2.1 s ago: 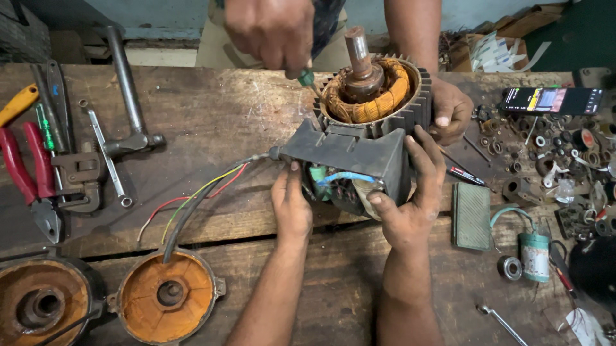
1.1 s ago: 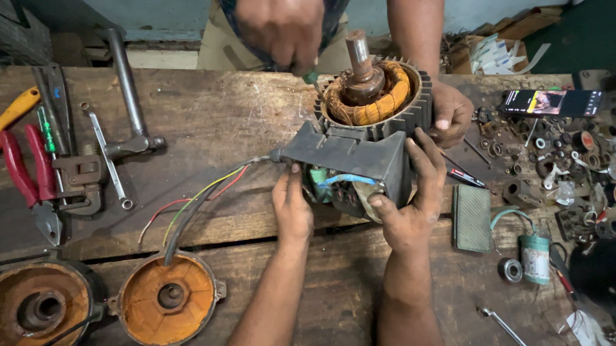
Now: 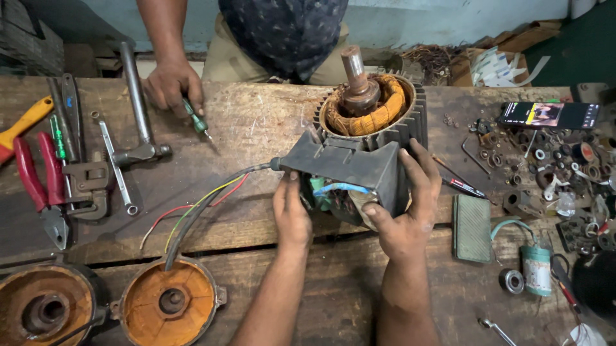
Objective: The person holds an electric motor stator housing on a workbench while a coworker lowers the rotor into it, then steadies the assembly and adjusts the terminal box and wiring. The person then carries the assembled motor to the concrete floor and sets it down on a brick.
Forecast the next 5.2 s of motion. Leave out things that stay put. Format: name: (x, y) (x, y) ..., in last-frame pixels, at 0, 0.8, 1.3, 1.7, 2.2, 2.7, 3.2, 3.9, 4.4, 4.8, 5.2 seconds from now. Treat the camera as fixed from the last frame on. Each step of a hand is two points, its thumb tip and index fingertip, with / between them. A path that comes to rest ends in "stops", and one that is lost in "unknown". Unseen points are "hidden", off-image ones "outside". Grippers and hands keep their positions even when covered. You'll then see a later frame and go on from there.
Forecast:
electric motor with terminal box: (360, 146) (317, 127) (313, 126) (316, 126) (305, 124) (297, 126) (293, 123) (307, 133) (308, 135) (318, 137) (315, 137)
left hand: (291, 175)/(302, 165) (279, 170)/(287, 163) (273, 164)/(282, 158) (276, 161)/(283, 153) (235, 153)/(257, 141) (229, 156)/(239, 158) (398, 132)/(366, 71) (378, 106)/(323, 61) (363, 106)/(310, 63) stops
right hand: (361, 208)/(404, 154) (324, 130)/(326, 100) (321, 135)/(322, 108) (321, 134)/(323, 107) (280, 138)/(301, 108) (378, 172)/(388, 157) (336, 172)/(336, 166) (312, 163)/(304, 162) (313, 174)/(321, 185) (362, 175)/(345, 182) (346, 174)/(345, 179)

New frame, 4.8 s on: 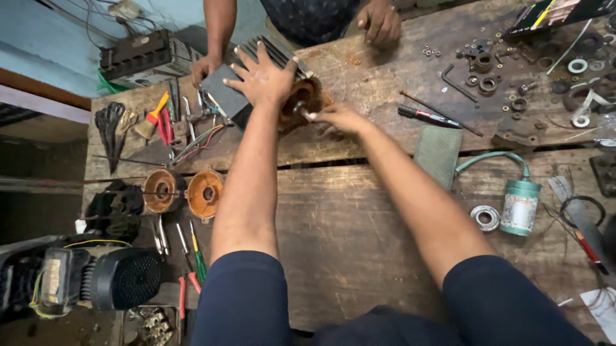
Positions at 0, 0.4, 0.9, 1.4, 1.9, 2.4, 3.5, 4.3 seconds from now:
electric motor with terminal box: (263, 86) (263, 87) (264, 86) (266, 84) (264, 86) (262, 87) (263, 87) (288, 118)
left hand: (300, 56)/(255, 35) (300, 55)/(256, 35) (300, 54)/(255, 33) (297, 55)/(254, 33) (298, 56)/(255, 35) (298, 53)/(256, 33) (297, 54)/(255, 34) (313, 110)/(288, 74)
right hand: (301, 111)/(304, 120) (297, 113)/(307, 119) (282, 115)/(292, 125) (283, 114)/(297, 126) (283, 114)/(293, 129) (298, 109)/(301, 125) (296, 101)/(301, 124) (313, 150)/(315, 168)

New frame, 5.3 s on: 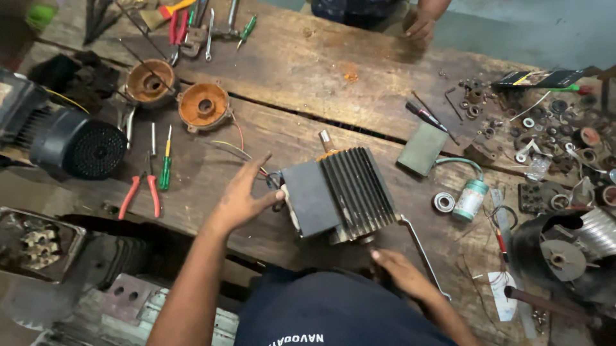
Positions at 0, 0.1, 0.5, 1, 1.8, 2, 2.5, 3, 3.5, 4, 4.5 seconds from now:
electric motor with terminal box: (339, 196) (339, 197) (349, 206) (367, 203) (337, 189) (335, 191) (343, 193) (350, 196) (337, 253) (331, 250) (330, 255)
left hand: (285, 194)/(269, 150) (282, 196)/(272, 156) (286, 208)/(294, 179) (283, 232)/(284, 174) (290, 202)/(275, 173) (288, 190)/(278, 170) (291, 186)/(287, 169) (292, 205)/(292, 197) (275, 268)/(278, 255) (263, 250)/(279, 248) (267, 245)/(271, 242)
right hand: (378, 255)/(377, 265) (393, 253)/(390, 257) (436, 234)/(432, 236) (425, 180)/(419, 179) (375, 164)/(364, 137) (376, 166)/(363, 138) (383, 167)/(373, 169) (386, 165)/(376, 173) (363, 202)/(350, 216) (362, 208)/(345, 218) (350, 239)/(318, 199)

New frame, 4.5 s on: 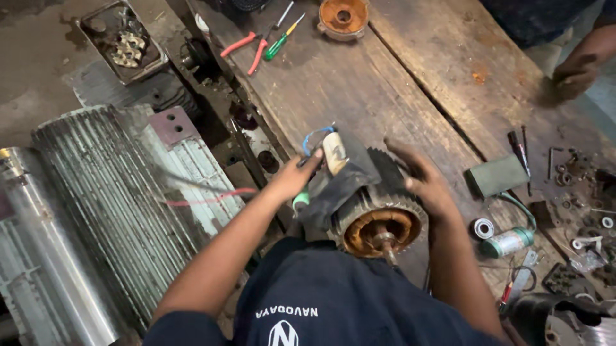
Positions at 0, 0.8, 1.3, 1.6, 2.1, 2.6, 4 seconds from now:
electric motor with terminal box: (366, 196) (374, 185) (398, 198) (399, 209) (416, 212) (410, 219) (416, 244)
left hand: (320, 154)/(316, 160) (340, 115)/(335, 105) (340, 229)/(363, 226) (348, 207)/(378, 230) (356, 196)/(394, 217) (363, 182)/(388, 213) (363, 210)/(390, 232)
right hand: (406, 183)/(393, 143) (405, 176)/(417, 134) (443, 200)/(459, 162) (466, 153)/(459, 145) (440, 160)/(446, 157) (498, 173)/(474, 179) (474, 217)/(476, 218)

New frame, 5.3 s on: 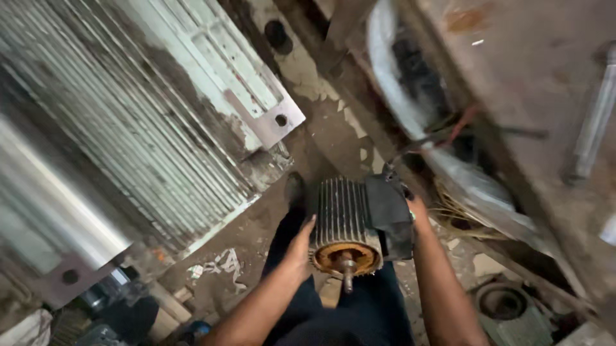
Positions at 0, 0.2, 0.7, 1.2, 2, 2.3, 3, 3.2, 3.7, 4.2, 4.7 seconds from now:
electric motor with terminal box: (358, 223) (352, 207) (332, 157) (322, 145) (327, 141) (324, 135) (343, 218) (338, 267) outside outside outside
left hand: (314, 218)/(331, 219) (313, 209)/(318, 208) (301, 172)/(312, 168) (293, 158)/(307, 154) (294, 159)/(310, 155) (292, 155)/(312, 149) (304, 222)/(326, 219) (293, 275)/(318, 267) outside outside outside
right hand: (389, 187)/(390, 180) (368, 174)/(368, 171) (335, 125)/(335, 122) (321, 116)/(319, 114) (329, 96)/(325, 95) (324, 94)/(321, 93) (362, 169)/(357, 166) (348, 214)/(349, 200) (172, 333)/(177, 314) outside outside

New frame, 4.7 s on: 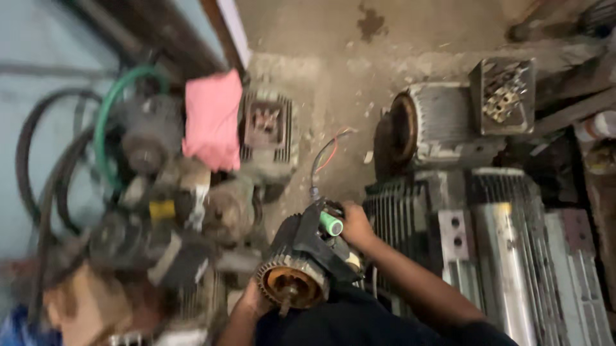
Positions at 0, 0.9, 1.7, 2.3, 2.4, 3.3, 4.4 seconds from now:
electric motor with terminal box: (308, 256) (387, 46) (373, 84) (373, 82) (380, 72) (383, 78) (383, 78)
left hand: (266, 260)/(290, 262) (366, 31)/(372, 48) (360, 76)/(351, 84) (364, 74)/(356, 76) (368, 69)/(360, 73) outside outside
right hand: (324, 213)/(328, 203) (419, 44)/(426, 42) (394, 82)/(399, 82) (387, 84)/(393, 84) (387, 82)/(395, 82) outside (582, 77)/(557, 91)

